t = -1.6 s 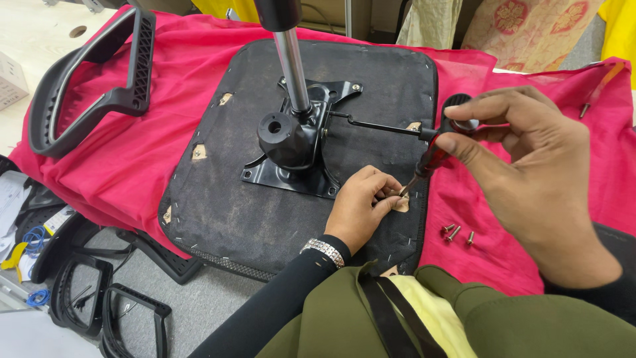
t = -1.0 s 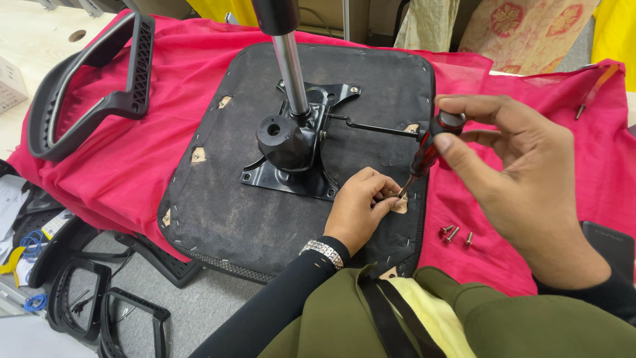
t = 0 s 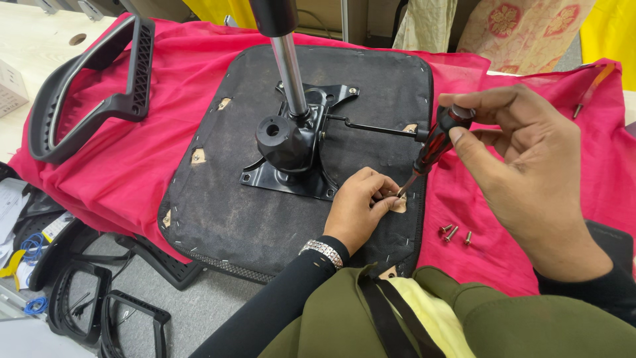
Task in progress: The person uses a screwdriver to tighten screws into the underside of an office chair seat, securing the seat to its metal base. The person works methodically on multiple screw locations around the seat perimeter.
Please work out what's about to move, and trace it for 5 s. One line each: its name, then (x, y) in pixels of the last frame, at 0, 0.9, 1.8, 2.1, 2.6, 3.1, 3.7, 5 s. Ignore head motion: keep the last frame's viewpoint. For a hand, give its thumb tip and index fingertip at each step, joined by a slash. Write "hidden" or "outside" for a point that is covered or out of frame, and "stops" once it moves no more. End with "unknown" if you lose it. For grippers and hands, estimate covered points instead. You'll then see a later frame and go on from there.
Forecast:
right hand: (452, 131)/(458, 99) (454, 127)/(464, 103) (451, 134)/(458, 110) (450, 131)/(461, 107) (455, 134)/(459, 106) (449, 134)/(460, 108) (445, 127)/(463, 105) (439, 128)/(452, 102)

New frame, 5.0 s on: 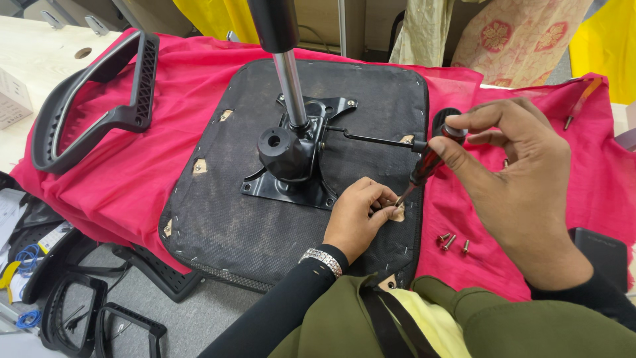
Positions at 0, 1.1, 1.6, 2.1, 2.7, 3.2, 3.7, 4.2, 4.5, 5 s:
right hand: (436, 139)/(448, 115) (455, 141)/(456, 118) (456, 140)/(457, 119) (455, 138)/(457, 118) (442, 139)/(456, 125) (448, 134)/(454, 120) (439, 142)/(450, 124) (438, 136)/(456, 126) (459, 138)/(458, 115) (448, 142)/(446, 121)

